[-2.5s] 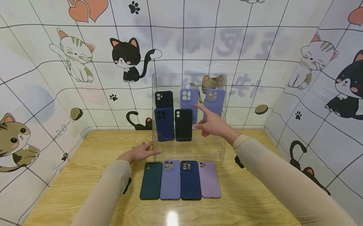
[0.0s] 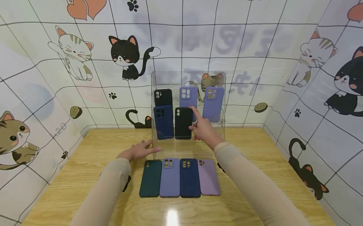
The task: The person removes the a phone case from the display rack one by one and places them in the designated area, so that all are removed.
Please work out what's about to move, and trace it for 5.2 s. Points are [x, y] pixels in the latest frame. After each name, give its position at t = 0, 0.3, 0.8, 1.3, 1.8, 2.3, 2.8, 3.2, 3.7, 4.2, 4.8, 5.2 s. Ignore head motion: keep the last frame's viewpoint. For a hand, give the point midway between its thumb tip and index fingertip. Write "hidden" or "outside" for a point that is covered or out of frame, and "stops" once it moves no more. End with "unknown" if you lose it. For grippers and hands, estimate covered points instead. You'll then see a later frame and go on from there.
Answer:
black phone case: [183, 123] [184, 123] [184, 123] [187, 117] [202, 122] [217, 138] [233, 154] [232, 168] [232, 175] [231, 177] [228, 177] [227, 177]
right hand: [191, 116] [191, 117] [192, 117] [196, 111] [213, 117] [229, 132] [245, 148] [242, 160] [242, 165] [240, 171] [237, 173] [236, 173]

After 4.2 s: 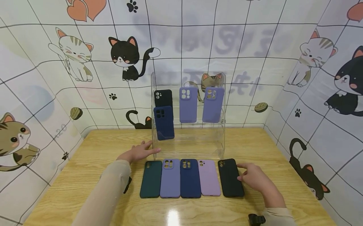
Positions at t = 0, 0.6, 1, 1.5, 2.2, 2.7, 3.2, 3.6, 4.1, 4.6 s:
right hand: [240, 171] [237, 173] [236, 173] [237, 173] [237, 173] [236, 165] [228, 151] [216, 140] [197, 129] [181, 118]

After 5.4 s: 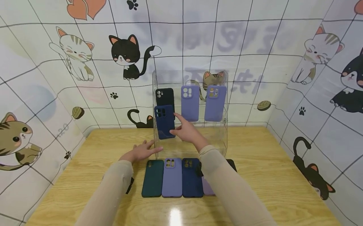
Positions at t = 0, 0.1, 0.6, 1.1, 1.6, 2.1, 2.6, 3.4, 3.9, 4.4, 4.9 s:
navy blue phone case: [165, 122] [165, 122] [164, 123] [166, 119] [177, 113] [194, 126] [224, 137] [252, 164] [250, 173] [249, 176] [249, 177]
right hand: [174, 121] [174, 121] [173, 123] [175, 119] [186, 112] [206, 123] [235, 133] [261, 161] [260, 170] [258, 172] [258, 173]

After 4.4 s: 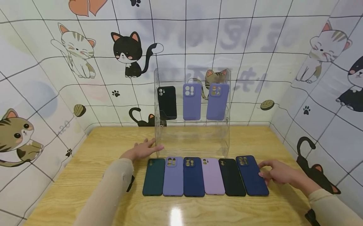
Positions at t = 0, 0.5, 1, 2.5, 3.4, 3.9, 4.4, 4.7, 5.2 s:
right hand: [261, 172] [261, 173] [261, 168] [234, 100] [227, 90] [227, 92] [225, 94] [224, 95] [223, 90]

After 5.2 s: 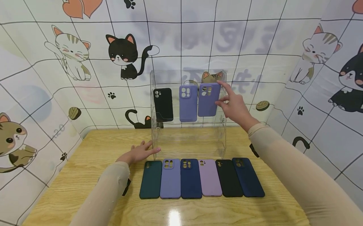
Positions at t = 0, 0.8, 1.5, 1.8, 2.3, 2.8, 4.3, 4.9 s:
lavender phone case: [209, 99] [227, 92] [251, 119] [260, 138] [268, 165] [269, 175] [265, 181] [265, 181]
right hand: [219, 92] [240, 84] [263, 108] [268, 127] [272, 152] [273, 162] [259, 148] [237, 143]

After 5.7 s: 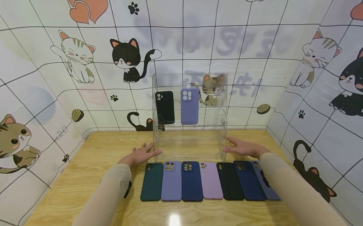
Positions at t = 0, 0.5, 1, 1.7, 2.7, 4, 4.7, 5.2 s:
black phone case: [165, 107] [165, 107] [165, 107] [165, 108] [167, 108] [133, 113] [130, 172] [131, 182]

